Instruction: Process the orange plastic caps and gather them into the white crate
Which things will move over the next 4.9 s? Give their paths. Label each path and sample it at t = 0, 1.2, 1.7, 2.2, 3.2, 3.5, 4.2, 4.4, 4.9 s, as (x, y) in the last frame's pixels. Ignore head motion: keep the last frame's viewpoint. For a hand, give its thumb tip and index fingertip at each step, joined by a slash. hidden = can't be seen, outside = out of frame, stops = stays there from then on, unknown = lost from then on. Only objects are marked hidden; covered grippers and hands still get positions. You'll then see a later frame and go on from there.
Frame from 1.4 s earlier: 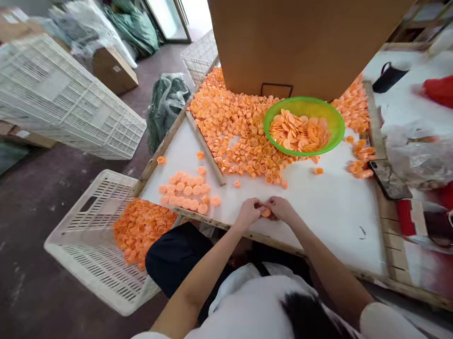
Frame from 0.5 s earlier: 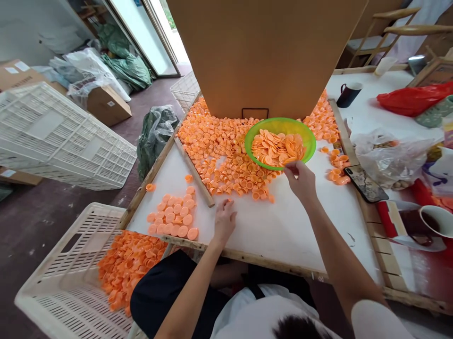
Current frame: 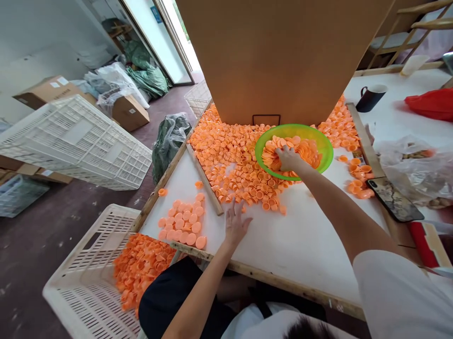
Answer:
handful of orange discs: (285, 151) (331, 188) (323, 233) (327, 235) stops
orange plastic cap: hidden hidden (249, 219) (250, 218) (261, 244) (260, 247) stops
orange plastic disc: hidden hidden hidden (313, 229) (266, 245) stops
left hand: (249, 217)/(243, 201) (256, 224)/(250, 207) (255, 224)/(250, 208) (255, 224)/(248, 211) (261, 241)/(261, 239) (264, 246)/(261, 243) (262, 243)/(260, 244) stops
right hand: (278, 169)/(276, 152) (327, 192)/(328, 175) (331, 239)/(325, 218) (315, 233)/(309, 224) (264, 241)/(268, 242) (262, 243)/(266, 243) (265, 241)/(267, 244) (264, 250)/(265, 246) (261, 238)/(264, 240)

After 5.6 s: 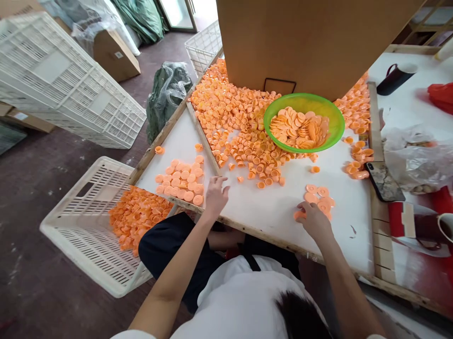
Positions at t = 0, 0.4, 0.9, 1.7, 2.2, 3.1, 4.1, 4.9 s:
orange plastic cap: (240, 179) (250, 193) (251, 205) (257, 206) (257, 208) hidden hidden hidden
orange plastic disc: (299, 215) (287, 211) (261, 208) (259, 205) (259, 207) (205, 191) stops
orange plastic cap: hidden hidden hidden hidden hidden (262, 185) (255, 202) (257, 205)
orange plastic disc: hidden hidden hidden hidden hidden (314, 198) (263, 201) (259, 206)
left hand: (227, 186)/(227, 179) (249, 196)/(250, 190) (253, 205)/(255, 200) (256, 205)/(255, 206) (258, 204)/(255, 206) (265, 189)/(265, 189) (256, 196)/(257, 198) (258, 198)/(257, 201)
right hand: (301, 217)/(300, 209) (287, 210)/(291, 213) (264, 207)/(267, 208) (256, 211)/(263, 207) (259, 203)/(263, 204) (309, 199)/(314, 198) (266, 200)/(268, 195) (258, 199)/(260, 201)

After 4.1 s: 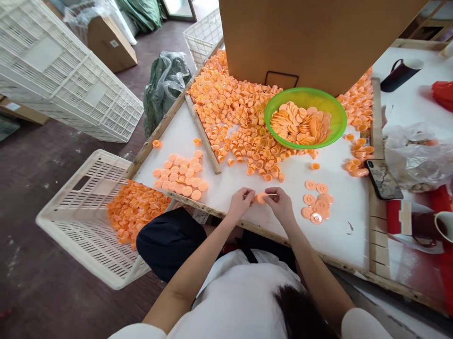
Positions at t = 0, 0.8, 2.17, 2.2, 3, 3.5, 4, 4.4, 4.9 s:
orange plastic disc: (261, 198) (257, 203) (216, 192) (214, 187) (208, 193) stops
orange plastic cap: hidden hidden hidden hidden (255, 195) (263, 202) (259, 204) stops
orange plastic disc: hidden hidden hidden hidden (301, 201) (287, 200) (274, 204) (260, 204) (258, 203)
left hand: (254, 192)/(255, 194) (256, 194)/(255, 198) (220, 185)/(220, 180) (218, 184)/(218, 177) (255, 197)/(258, 193) (261, 205)/(268, 196) (257, 205)/(261, 196) (258, 200)/(260, 200) (256, 200)/(260, 200)
right hand: (264, 196)/(266, 191) (257, 196)/(258, 197) (298, 197)/(301, 193) (303, 199)/(307, 194) (299, 203)/(302, 197) (294, 198)/(286, 192) (274, 203)/(275, 197) (256, 201)/(260, 199) (257, 201)/(261, 202)

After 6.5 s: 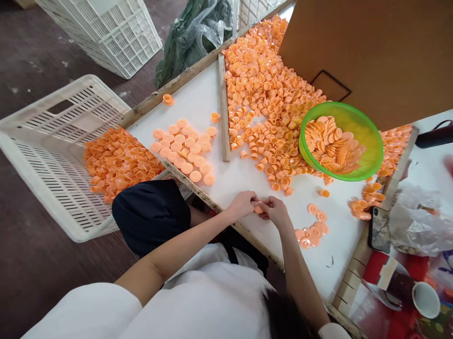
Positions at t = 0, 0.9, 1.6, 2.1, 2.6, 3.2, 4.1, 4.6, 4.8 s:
orange plastic disc: (260, 209) hidden (224, 196) stops
orange plastic disc: hidden (319, 214) (301, 209) (259, 208) (258, 208) (258, 205) (238, 196) (217, 189) (217, 189)
orange plastic cap: hidden hidden hidden hidden hidden hidden hidden (272, 180) (269, 189)
orange plastic cap: hidden hidden hidden hidden hidden hidden hidden (321, 202) (307, 209)
left hand: (258, 204)/(258, 207) (235, 183)/(240, 175) (260, 206)/(263, 207) (258, 204)/(257, 205) (260, 207)/(256, 207) (259, 206)/(256, 205) (235, 195)/(240, 192) (278, 183)/(277, 180) (271, 186)/(271, 190)
right hand: (258, 204)/(264, 207) (313, 214)/(319, 209) (306, 210)/(302, 210) (264, 207)/(265, 209) (260, 205)/(260, 207) (256, 208)/(260, 207) (289, 198)/(287, 199) (314, 201)/(317, 196) (306, 210)/(308, 205)

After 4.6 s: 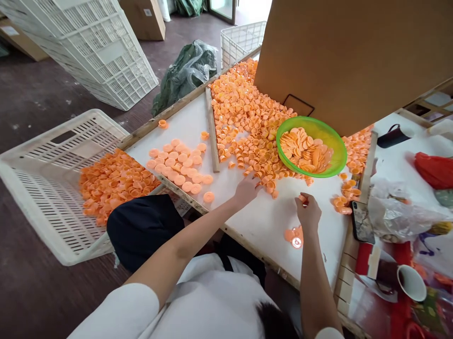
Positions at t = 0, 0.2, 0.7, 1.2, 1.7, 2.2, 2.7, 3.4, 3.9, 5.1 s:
orange plastic cap: (258, 184) (256, 193) (249, 207) (248, 204) (243, 207) (243, 211) (244, 207) hidden hidden hidden
orange plastic disc: hidden hidden hidden (305, 216) (250, 209) (245, 211) (246, 206) (226, 196) (214, 189) (214, 189)
orange plastic cap: (304, 200) (292, 207) (281, 216) (277, 215) (277, 215) (277, 215) (277, 215) (279, 215) (280, 214) (245, 216)
orange plastic disc: hidden hidden hidden hidden hidden hidden hidden hidden (291, 235) (246, 217)
left hand: (262, 186)/(262, 184) (257, 189)/(257, 193) (252, 208)/(253, 205) (252, 202)/(251, 205) (245, 201)/(245, 205) (245, 207)/(243, 207) (245, 208)/(243, 208) (224, 198)/(228, 193) (279, 221)/(283, 217) (246, 213)/(246, 213)
right hand: (297, 199)/(300, 195) (291, 207)/(293, 204) (282, 213)/(282, 211) (305, 216)/(305, 211) (254, 209)/(255, 208) (244, 207)/(250, 208) (243, 211)/(249, 209) (269, 208)/(271, 210) (289, 236)/(290, 230) (247, 213)/(249, 214)

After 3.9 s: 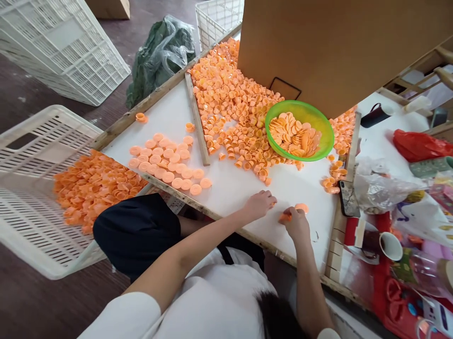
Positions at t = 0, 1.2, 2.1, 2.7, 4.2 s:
orange plastic cap: (273, 201) (239, 206) (239, 206) hidden hidden
orange plastic disc: (285, 218) (241, 207) (240, 207) hidden (202, 193)
orange plastic disc: hidden hidden hidden (290, 215) (284, 208)
left hand: (272, 207)/(277, 203) (240, 203)/(240, 204) (239, 203)/(238, 205) (216, 185)/(221, 179) (242, 205)/(243, 198)
right hand: (283, 219)/(284, 214) (241, 203)/(243, 204) (241, 201)/(244, 204) (287, 215)/(291, 211) (287, 209)/(287, 207)

